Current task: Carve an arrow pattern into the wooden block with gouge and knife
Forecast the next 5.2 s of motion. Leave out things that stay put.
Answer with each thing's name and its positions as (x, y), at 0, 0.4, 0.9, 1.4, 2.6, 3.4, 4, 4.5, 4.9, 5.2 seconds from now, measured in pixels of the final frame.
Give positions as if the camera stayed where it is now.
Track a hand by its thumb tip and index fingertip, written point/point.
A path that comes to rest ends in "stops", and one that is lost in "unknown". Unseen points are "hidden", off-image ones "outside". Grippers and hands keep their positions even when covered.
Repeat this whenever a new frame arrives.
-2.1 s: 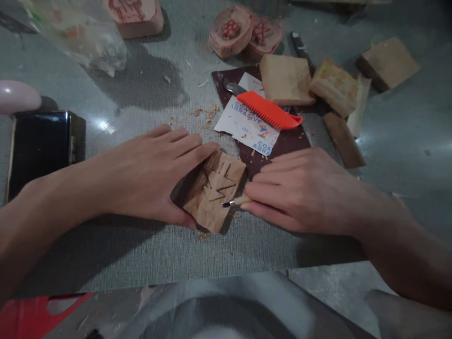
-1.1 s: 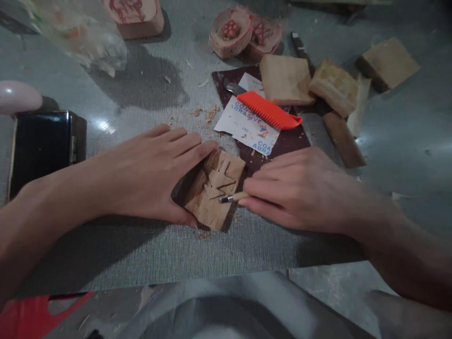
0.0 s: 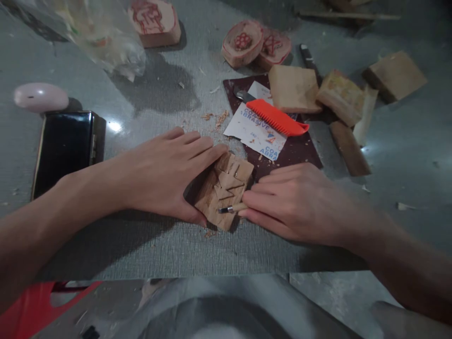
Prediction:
small wooden-handled carving gouge: (234, 208) (241, 201) (239, 204) (246, 196) (243, 197) (232, 207) (238, 200) (246, 193) stops
right hand: (241, 207)/(256, 212) (248, 200)/(267, 207) (247, 203)/(264, 208) (253, 195)/(275, 204) (250, 200)/(271, 206) (241, 205)/(259, 210) (242, 202)/(262, 207) (247, 196)/(270, 200) (247, 198)/(267, 201) (244, 198)/(266, 200)

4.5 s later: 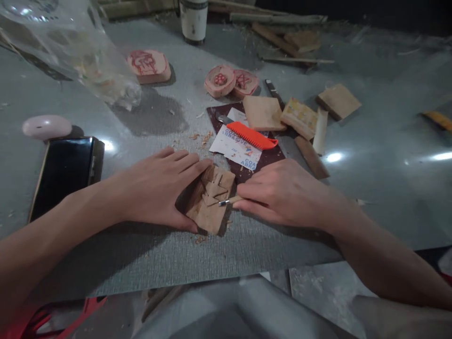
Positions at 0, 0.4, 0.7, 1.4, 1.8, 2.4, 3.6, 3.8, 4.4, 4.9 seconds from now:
small wooden-handled carving gouge: (232, 200) (231, 200) (229, 202) (229, 201) (228, 201) (248, 196) (235, 202) (236, 207) (229, 207) (228, 207)
right hand: (232, 202)/(253, 205) (232, 204)/(250, 206) (230, 204)/(249, 204) (229, 203)/(249, 204) (227, 204)/(248, 204) (246, 197)/(271, 200) (238, 201)/(261, 204) (239, 203)/(261, 206) (230, 208)/(250, 211) (231, 207)/(251, 210)

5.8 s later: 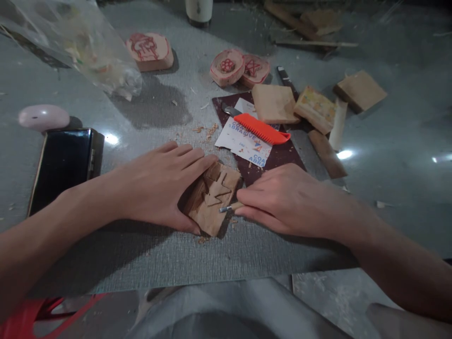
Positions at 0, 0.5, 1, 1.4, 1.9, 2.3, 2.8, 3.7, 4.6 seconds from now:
small wooden-handled carving gouge: (232, 207) (232, 206) (230, 207) (230, 207) (221, 216) (237, 200) (233, 204) stops
right hand: (235, 208)/(255, 212) (234, 207)/(251, 210) (233, 207)/(246, 209) (232, 208)/(246, 209) (227, 215)/(241, 214) (238, 201)/(257, 205) (236, 203)/(256, 208) (235, 203)/(255, 207) (234, 203)/(252, 205)

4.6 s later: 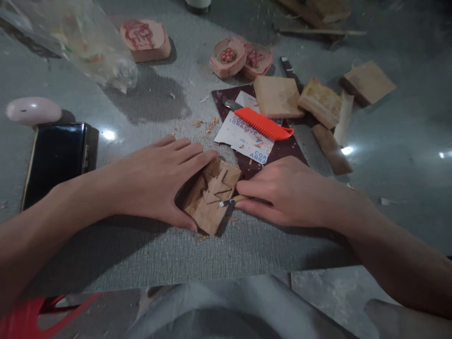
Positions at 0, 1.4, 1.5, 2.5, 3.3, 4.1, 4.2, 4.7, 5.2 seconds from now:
right hand: (235, 200)/(253, 203) (234, 200)/(250, 201) (234, 200)/(250, 201) (234, 200)/(243, 196) (234, 201)/(244, 197) stops

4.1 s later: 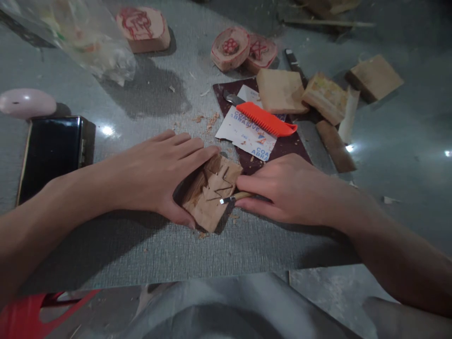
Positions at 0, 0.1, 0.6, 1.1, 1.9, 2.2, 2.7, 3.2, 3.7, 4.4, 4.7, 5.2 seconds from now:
left hand: (197, 227)/(215, 160) (195, 226)/(215, 159) (199, 227)/(215, 158) (204, 225)/(213, 158) (203, 227)/(218, 160) (202, 228)/(217, 158) (200, 230)/(216, 157) (202, 227)/(216, 156) (202, 227)/(216, 155) (204, 220)/(215, 156) stops
right hand: (235, 198)/(245, 195) (235, 198)/(246, 195) (235, 198)/(246, 196) (234, 200)/(247, 197) (240, 194)/(265, 201) (242, 192)/(268, 201) (242, 192)/(267, 199) (241, 192)/(266, 199) (240, 193)/(263, 200) (240, 194)/(262, 199) (239, 194)/(261, 199) (237, 196)/(266, 201)

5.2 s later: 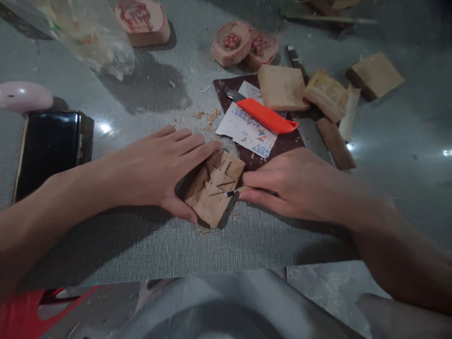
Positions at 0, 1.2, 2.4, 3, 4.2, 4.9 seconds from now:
left hand: (207, 217)/(215, 154) (202, 226)/(218, 158) (205, 224)/(216, 151) (205, 224)/(215, 152) (203, 224)/(216, 154) (200, 225)/(215, 153)
right hand: (238, 193)/(266, 198) (236, 195)/(254, 197) (240, 194)/(263, 198) (240, 191)/(263, 195) (235, 194)/(259, 197) (234, 196)/(256, 197)

